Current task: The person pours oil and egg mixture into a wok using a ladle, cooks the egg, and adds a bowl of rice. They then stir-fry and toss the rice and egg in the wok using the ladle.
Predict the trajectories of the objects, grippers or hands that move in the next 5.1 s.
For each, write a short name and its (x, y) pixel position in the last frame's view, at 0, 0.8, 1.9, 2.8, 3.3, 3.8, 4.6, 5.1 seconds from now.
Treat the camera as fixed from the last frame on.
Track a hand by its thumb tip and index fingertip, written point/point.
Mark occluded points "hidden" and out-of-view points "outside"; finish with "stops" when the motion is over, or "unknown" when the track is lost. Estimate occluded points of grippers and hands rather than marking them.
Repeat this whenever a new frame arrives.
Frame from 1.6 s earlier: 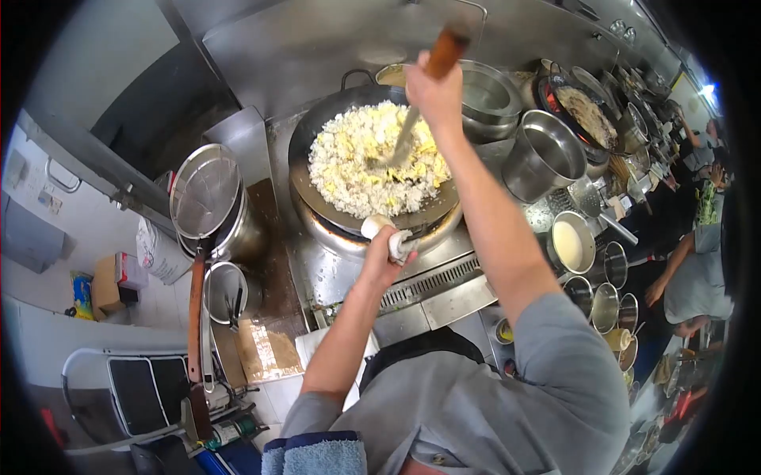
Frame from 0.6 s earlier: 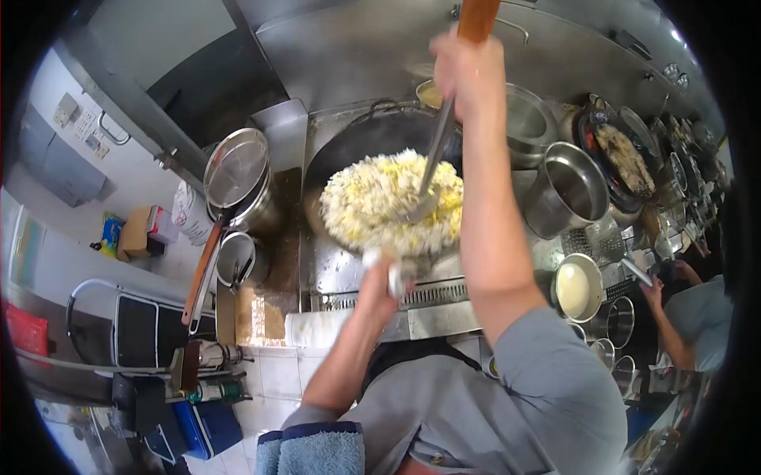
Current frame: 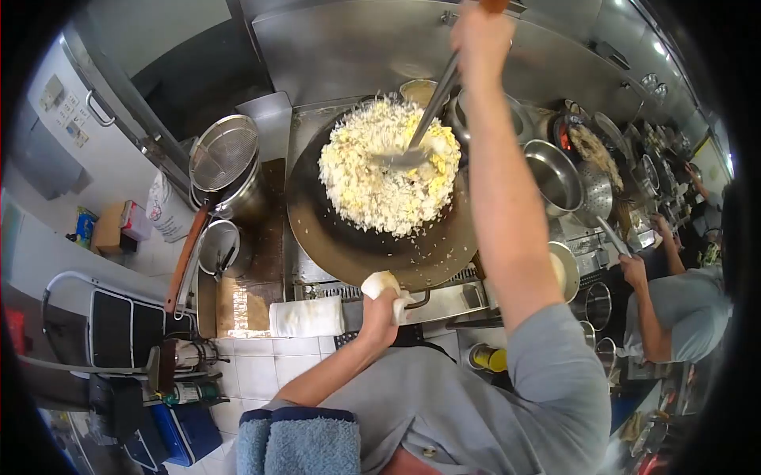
large black wok: (383, 199) (385, 156) (372, 155) (389, 153) (400, 152) (406, 179) (401, 202) (380, 184)
metal ladle with wooden handle: (445, 87) (431, 92) (404, 132) (461, 129) (448, 100) (451, 119) (487, 127) (449, 75)
folded white cloth: (384, 290) (374, 222) (373, 223) (376, 223) (379, 221) (386, 253) (381, 311) (372, 241)
left hand: (390, 269)/(391, 258) (385, 216)/(390, 217) (381, 216)/(387, 223) (378, 217)/(387, 222) (378, 210)/(385, 213) (386, 251)/(391, 248) (389, 285)/(390, 272) (382, 239)/(386, 235)
right hand: (465, 6)/(464, 19) (453, 49)/(464, 60) (407, 82)/(421, 96) (457, 84)/(469, 101) (452, 43)/(451, 50) (445, 50)/(446, 56) (497, 62)/(495, 76) outside

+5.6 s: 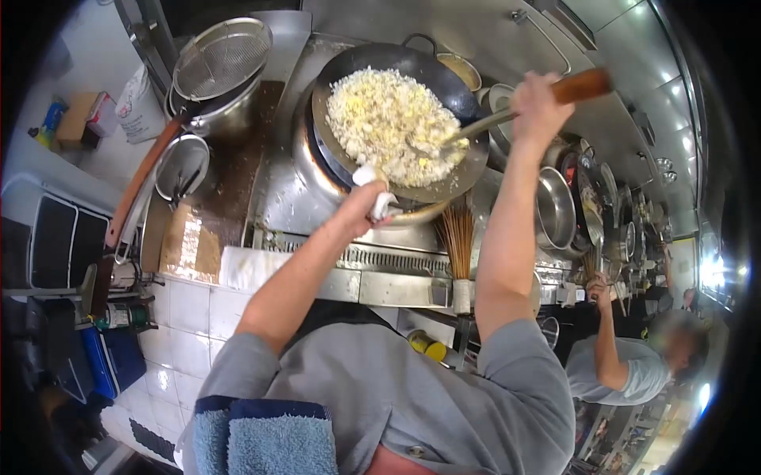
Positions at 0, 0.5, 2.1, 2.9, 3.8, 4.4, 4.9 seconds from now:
large black wok: (400, 122) (399, 120) (419, 143) (406, 134) (398, 123) (406, 121) (412, 120)
metal ladle with wooden handle: (499, 118) (466, 73) (526, 140) (572, 74) (461, 69) (493, 109) (497, 101)
folded white cloth: (375, 189) (376, 190) (392, 213) (372, 193) (368, 189) stops
left hand: (385, 186)/(387, 187) (388, 190)/(389, 195) (401, 214)/(404, 215) (382, 187)/(386, 188) (377, 183)/(380, 190) stops
right hand: (533, 58)/(542, 73) (511, 1)/(520, 15) (557, 74)/(558, 87) unknown

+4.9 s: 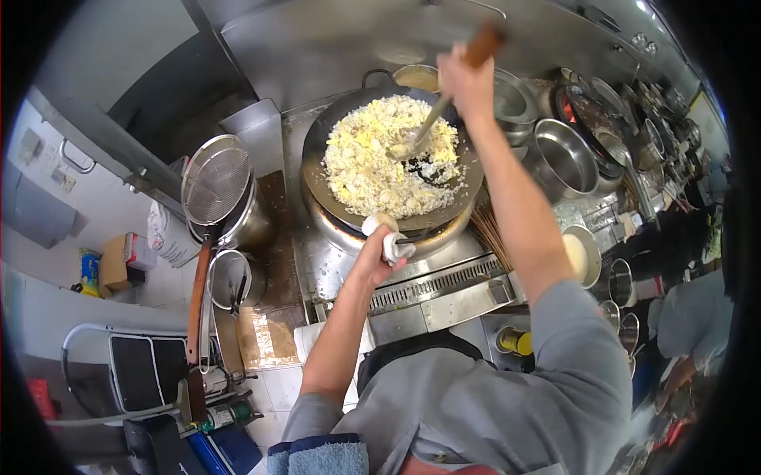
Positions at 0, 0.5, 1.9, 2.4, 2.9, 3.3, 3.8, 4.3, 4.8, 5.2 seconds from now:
large black wok: (392, 157) (394, 167) (384, 169) (385, 165) (387, 163) (384, 165) (385, 164) (388, 197) (395, 182) (394, 170)
metal ladle with wooden handle: (440, 107) (444, 110) (457, 26) (424, 118) (415, 114) (427, 144) (439, 76) (433, 90) (527, 164) (483, 158)
folded white cloth: (385, 235) (407, 239) (380, 236) (378, 230) (380, 230) (381, 231) (380, 230) (409, 287) (409, 262) (399, 245)
left hand: (389, 229)/(400, 233) (412, 240)/(413, 235) (384, 227)/(388, 223) (388, 229)/(391, 229) (386, 226)/(390, 226) (387, 226)/(390, 227) (388, 226)/(393, 224) (417, 284)/(416, 273) (415, 255)/(419, 248) (406, 241)/(413, 244)
right hand: (445, 52)/(460, 64) (434, 40)/(444, 54) unknown

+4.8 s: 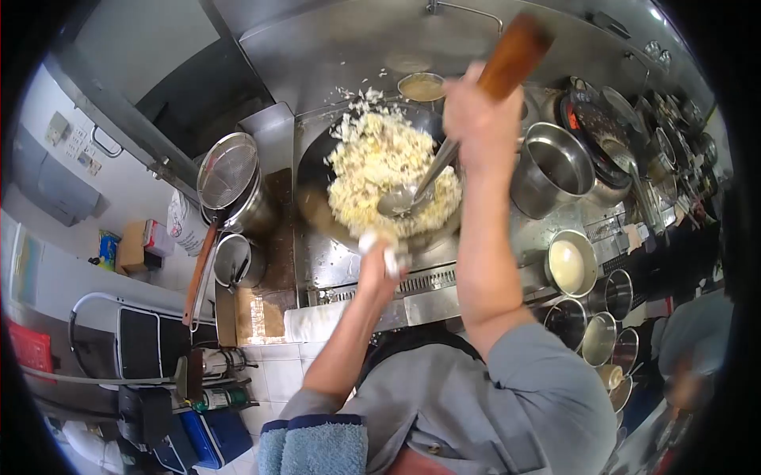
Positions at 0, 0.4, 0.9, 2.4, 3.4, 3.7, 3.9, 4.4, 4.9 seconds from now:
large black wok: (380, 178) (381, 168) (377, 199) (384, 189) (379, 162) (379, 162) (379, 162) (387, 160) (388, 192)
metal ladle with wooden handle: (453, 142) (421, 143) (425, 99) (450, 118) (408, 185) (411, 192) (423, 201) (424, 178) (456, 233)
folded white cloth: (383, 249) (376, 234) (376, 293) (383, 278) (340, 300) (340, 281) (354, 253) (374, 225) (381, 270)
left hand: (387, 243)/(394, 238) (383, 231)/(389, 234) (380, 290)/(381, 278) (388, 280)/(387, 266) (348, 301)/(356, 298) (343, 278)/(358, 279) (355, 246)/(372, 247) (378, 217)/(389, 217) (390, 268)/(393, 260)
right hand: (451, 80)/(470, 98) (418, 97)/(429, 113) (435, 35)/(452, 48) (471, 67)/(477, 77) (434, 228)/(427, 193) (446, 232)/(431, 199) (461, 248)/(445, 211) (452, 219)/(441, 184) (488, 291)/(479, 245)

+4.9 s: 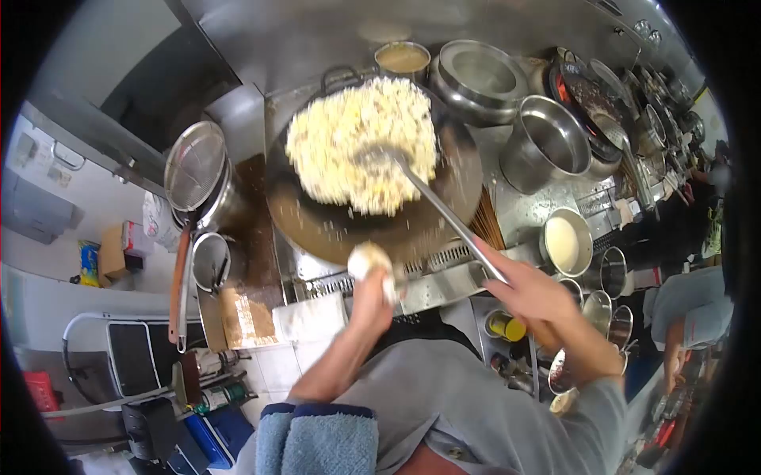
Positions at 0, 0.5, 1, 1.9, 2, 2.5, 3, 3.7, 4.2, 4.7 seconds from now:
large black wok: (373, 176) (375, 168) (378, 200) (358, 144) (360, 141) (361, 139) (364, 137) (369, 136) stops
metal ladle with wooden handle: (458, 226) (450, 241) (448, 232) (414, 197) (392, 186) (429, 177) (427, 169) (441, 181) (447, 205) (461, 206)
folded white cloth: (373, 266) (371, 255) (383, 295) (350, 212) (350, 211) (351, 212) stops
left hand: (383, 263)/(385, 254) (376, 255)/(377, 245) (392, 295)/(389, 276) (358, 202)/(360, 197) (357, 200)/(360, 196) (360, 207)/(367, 208) stops
right hand: (495, 289)/(483, 238) (478, 300)/(462, 278) (479, 290)/(471, 291) (461, 231)/(450, 232) (424, 207)/(414, 206) (458, 213)/(445, 212) (446, 200)/(435, 201) (466, 235)/(454, 235) (471, 243)/(458, 245) (474, 252)/(465, 258)

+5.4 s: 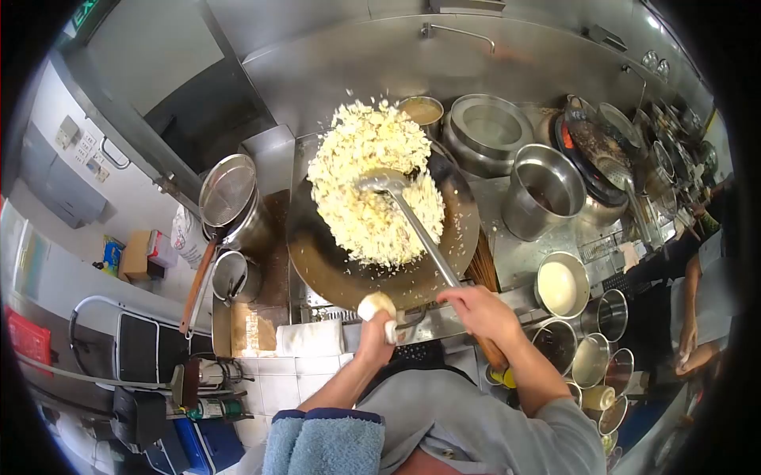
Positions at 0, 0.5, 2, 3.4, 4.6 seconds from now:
large black wok: (383, 220) (376, 218) (366, 191) hidden (358, 193)
metal ladle with wooden handle: (435, 254) (423, 257) (369, 149) hidden (355, 154)
folded white cloth: (379, 312) (376, 303) (364, 247) hidden (364, 247)
left hand: (387, 301)/(386, 288) (386, 306)/(384, 291) (370, 237)/(374, 239) unknown
right hand: (451, 293)/(442, 293) (445, 303)/(438, 303) (369, 60)/(385, 80) unknown

